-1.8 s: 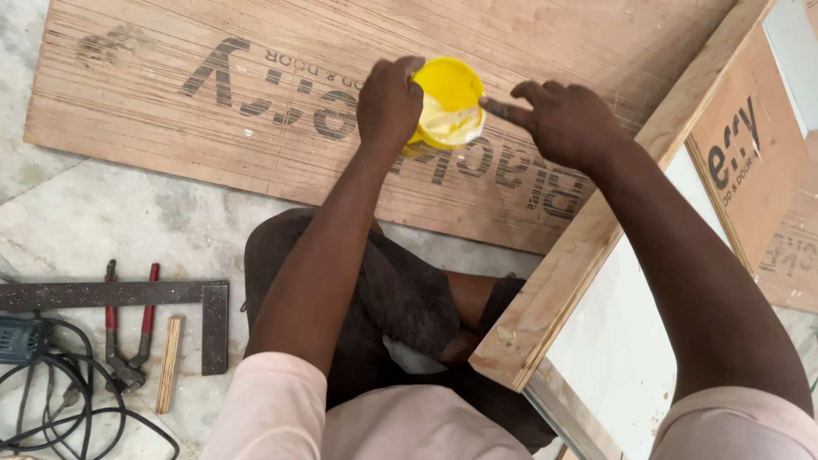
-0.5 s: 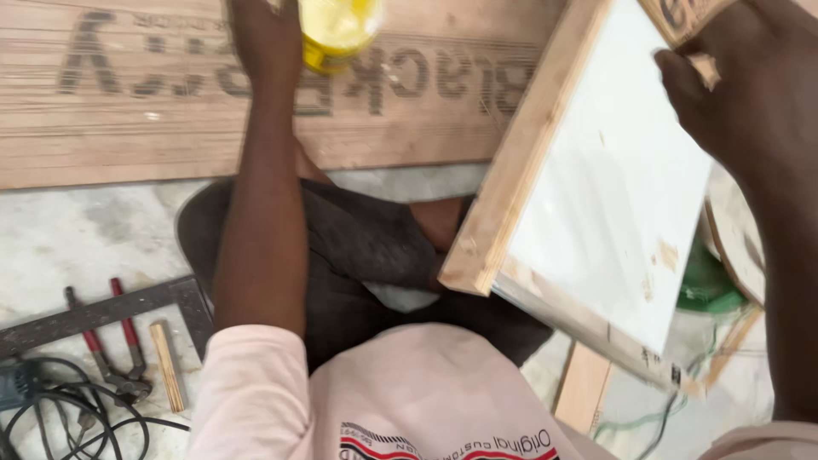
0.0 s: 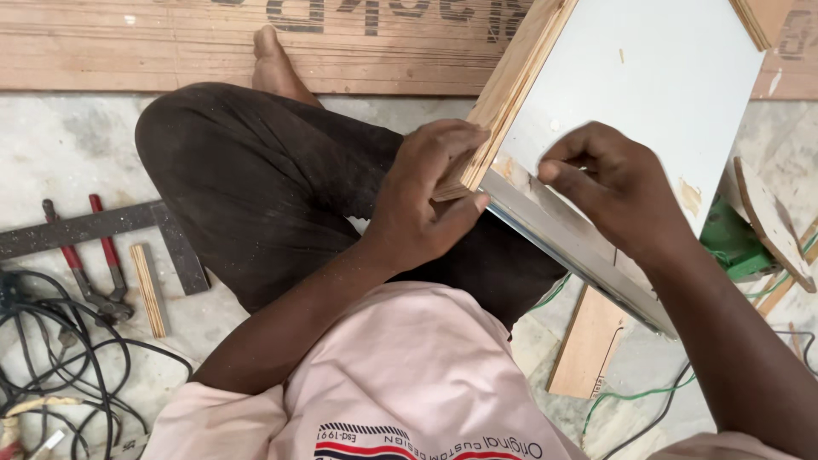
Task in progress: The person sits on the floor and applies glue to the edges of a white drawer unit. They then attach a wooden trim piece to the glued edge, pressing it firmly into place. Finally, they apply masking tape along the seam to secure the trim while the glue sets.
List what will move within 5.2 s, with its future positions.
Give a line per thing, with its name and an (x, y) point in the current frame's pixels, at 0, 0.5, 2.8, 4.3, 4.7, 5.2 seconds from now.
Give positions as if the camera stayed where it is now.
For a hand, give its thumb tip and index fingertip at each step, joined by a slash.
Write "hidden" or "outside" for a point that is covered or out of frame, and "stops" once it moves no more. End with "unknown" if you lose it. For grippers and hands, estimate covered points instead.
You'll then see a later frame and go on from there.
white plywood drawer: (633, 115) (609, 114) (596, 126) (629, 109) (625, 104) (640, 105)
thin trim strip with black lettering: (582, 220) (575, 248) (593, 199) (586, 167) (571, 162) (655, 230)
left hand: (485, 190)/(487, 131) (487, 191)/(477, 150) (556, 65)/(554, 42) (496, 132)/(516, 117) (481, 143)/(529, 106) (481, 153)/(538, 95)
right hand: (544, 171)/(554, 168) (506, 167)/(514, 164) (604, 81)/(609, 81) (556, 160)/(578, 141) (535, 155)/(568, 139) (522, 137)/(556, 131)

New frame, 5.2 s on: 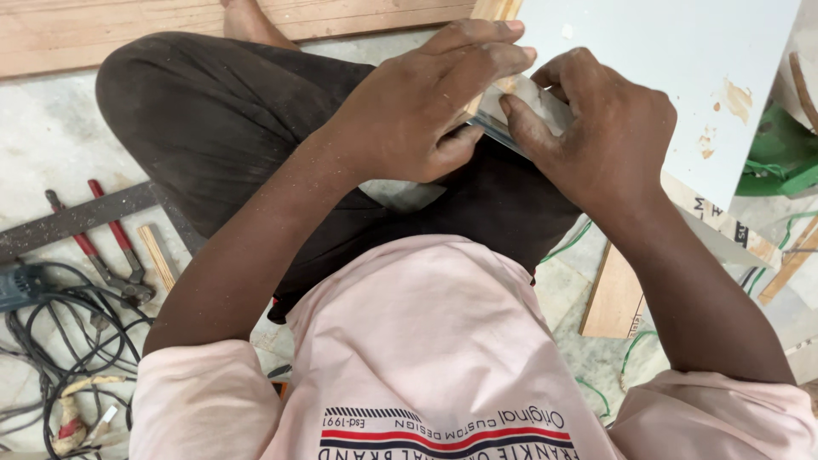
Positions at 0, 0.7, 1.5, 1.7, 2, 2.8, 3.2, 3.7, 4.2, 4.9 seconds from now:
white plywood drawer: (652, 45) (637, 34) (640, 34) (640, 36) (633, 31) (604, 31) (600, 30) (601, 33) (603, 32) (611, 31)
thin trim strip with black lettering: (684, 198) (558, 118) (618, 189) (619, 189) (616, 186) (603, 197) stops
left hand: (468, 131)/(519, 56) (472, 105)/(456, 59) (502, 125)/(496, 100) (495, 122)/(491, 111) (488, 141)/(462, 117) (504, 142)/(484, 120) (504, 140)/(484, 121) (504, 140)/(486, 124) stops
right hand: (514, 105)/(553, 91) (577, 135)/(579, 116) (531, 143)/(514, 120) (530, 145)/(509, 121) (531, 150)/(504, 123) (531, 159)/(513, 139) (524, 162)/(510, 140) (521, 163)/(509, 143) (524, 165)/(512, 144) (532, 161)/(516, 138)

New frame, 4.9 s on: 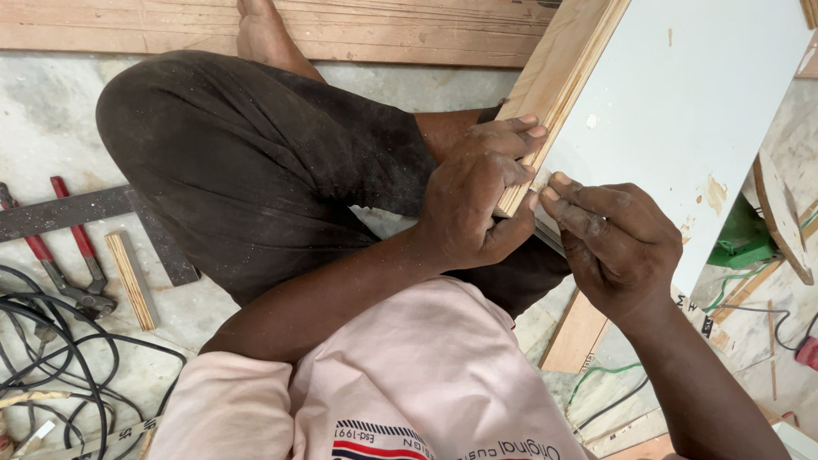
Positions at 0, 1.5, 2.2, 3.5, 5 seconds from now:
white plywood drawer: (665, 112) (684, 145) (666, 153) (668, 144) (696, 179)
thin trim strip with black lettering: (622, 259) (621, 270) (665, 304) (608, 226) (641, 260)
left hand: (536, 191)/(526, 176) (537, 229)/(545, 218) (521, 211)/(518, 209) (500, 152)/(495, 156) (560, 214)/(580, 198)
right hand: (554, 214)/(548, 194) (585, 231)/(600, 213) (554, 231)/(559, 225) (658, 300)/(687, 289) (564, 242)/(583, 216)

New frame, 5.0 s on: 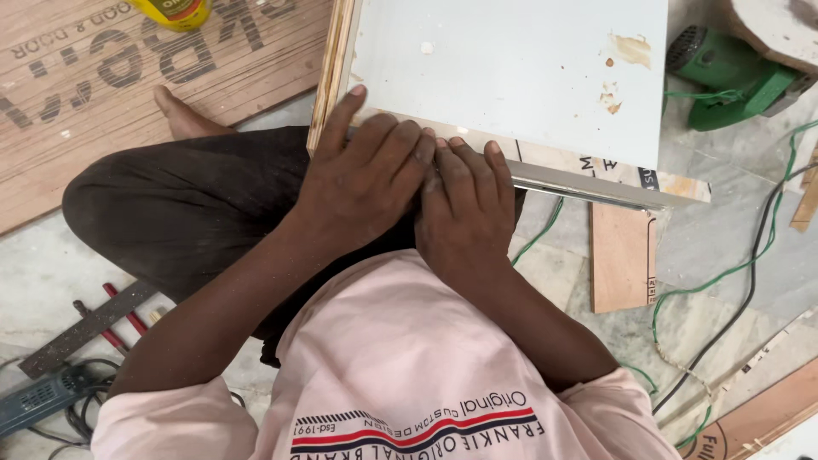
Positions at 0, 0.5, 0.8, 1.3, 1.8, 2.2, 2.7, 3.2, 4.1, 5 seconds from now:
white plywood drawer: (505, 51) (454, 40) (473, 47) (475, 33) (450, 43) (471, 42) (459, 41) (439, 50) (440, 49) (386, 66)
thin trim strip with black lettering: (524, 153) (467, 130) (474, 142) (479, 147) (457, 151) (469, 148) (458, 147) (473, 166) (490, 171) (455, 193)
left hand: (419, 161)/(416, 139) (313, 151)/(283, 124) (414, 180)/(403, 136) (365, 168)/(347, 126) (378, 167)/(376, 144) (409, 174)/(402, 141) (354, 179)/(338, 128) (373, 192)/(365, 155) (138, 139)/(125, 149) (355, 219)/(305, 148)
right hand: (443, 182)/(435, 151) (632, 183)/(635, 143) (527, 183)/(525, 151) (643, 204)/(656, 166) (589, 192)/(591, 159) (513, 189)/(516, 155) (601, 195)/(607, 157) (596, 206)/(585, 180) (568, 200)/(545, 184) (386, 177)/(394, 121)

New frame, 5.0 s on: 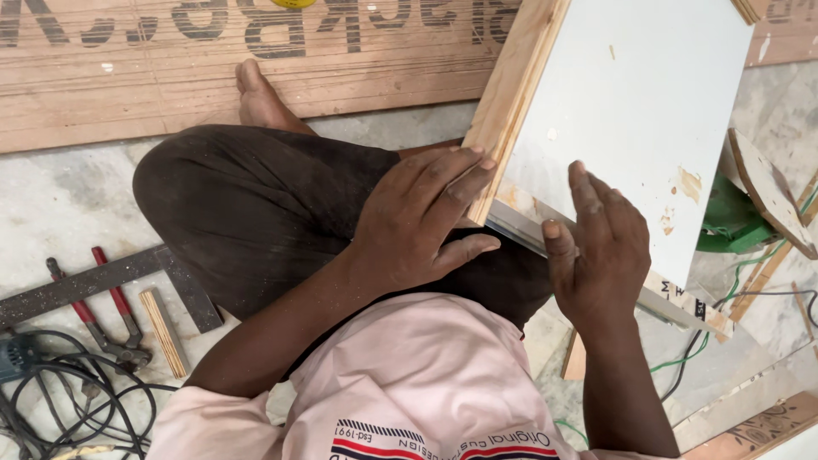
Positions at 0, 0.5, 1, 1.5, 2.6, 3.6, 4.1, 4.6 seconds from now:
white plywood drawer: (620, 121) (639, 118) (599, 134) (651, 174) (606, 197) (737, 273) (702, 264) (669, 253)
thin trim strip with black lettering: (620, 266) (690, 229) (630, 258) (682, 315) (622, 320) (793, 368) outside outside
left hand: (501, 251)/(493, 164) (525, 253)/(572, 189) (599, 265)/(644, 234) (515, 243)/(546, 201) (396, 235)/(374, 179) (702, 369)/(635, 333) (657, 356)/(641, 288) (626, 335)/(620, 259)
right hand: (539, 218)/(572, 167) (597, 246)/(632, 216) (643, 275)/(653, 255) (629, 291)/(629, 272) (594, 302)/(630, 288) (561, 212)/(575, 215) (511, 187)/(519, 178) (512, 196)/(528, 184)

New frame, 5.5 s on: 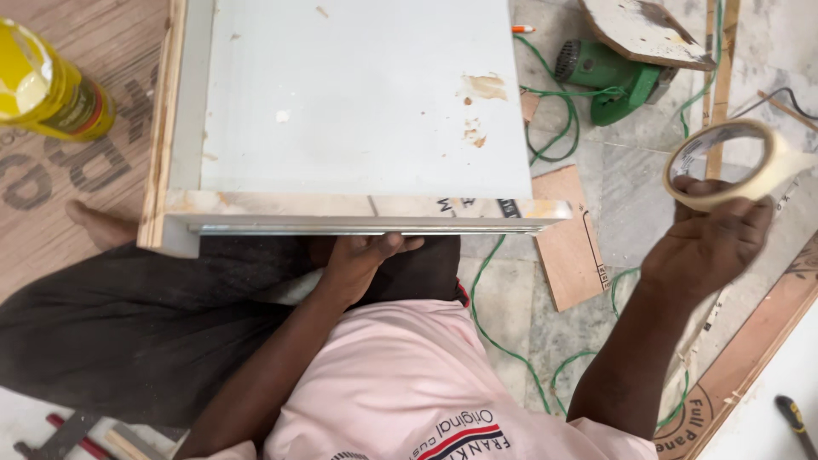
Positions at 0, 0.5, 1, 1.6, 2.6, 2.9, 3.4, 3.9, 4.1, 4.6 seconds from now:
white plywood drawer: (351, 102) (332, 97) (332, 97) (332, 97) (332, 97) (332, 97) (348, 71) (378, 79) stops
thin trim strip with black lettering: (373, 206) (319, 235) (319, 235) (319, 235) (319, 235) (319, 235) (421, 174) (493, 192) stops
masking tape roll: (726, 164) (439, 206) (295, 258) (281, 278) (178, 270) (256, 235) (251, 223) (272, 282) (311, 258) (351, 197)
left hand: (398, 236)/(403, 213) (335, 293)/(329, 305) (313, 296)/(316, 286) (304, 314)/(304, 278) (236, 272)/(202, 264) (274, 238)/(262, 219) (266, 222)/(255, 190) (287, 295)/(288, 276) (334, 305)/(323, 278) (311, 279)/(313, 250)
right hand: (739, 206)/(733, 194) (488, 264)/(479, 233) (337, 303)/(345, 285) (344, 294)/(361, 283) (537, 94)/(541, 99) (574, 74)/(563, 100) (568, 106)/(553, 120) (576, 83)/(582, 88) (411, 268)/(382, 213) (393, 237)/(357, 203)

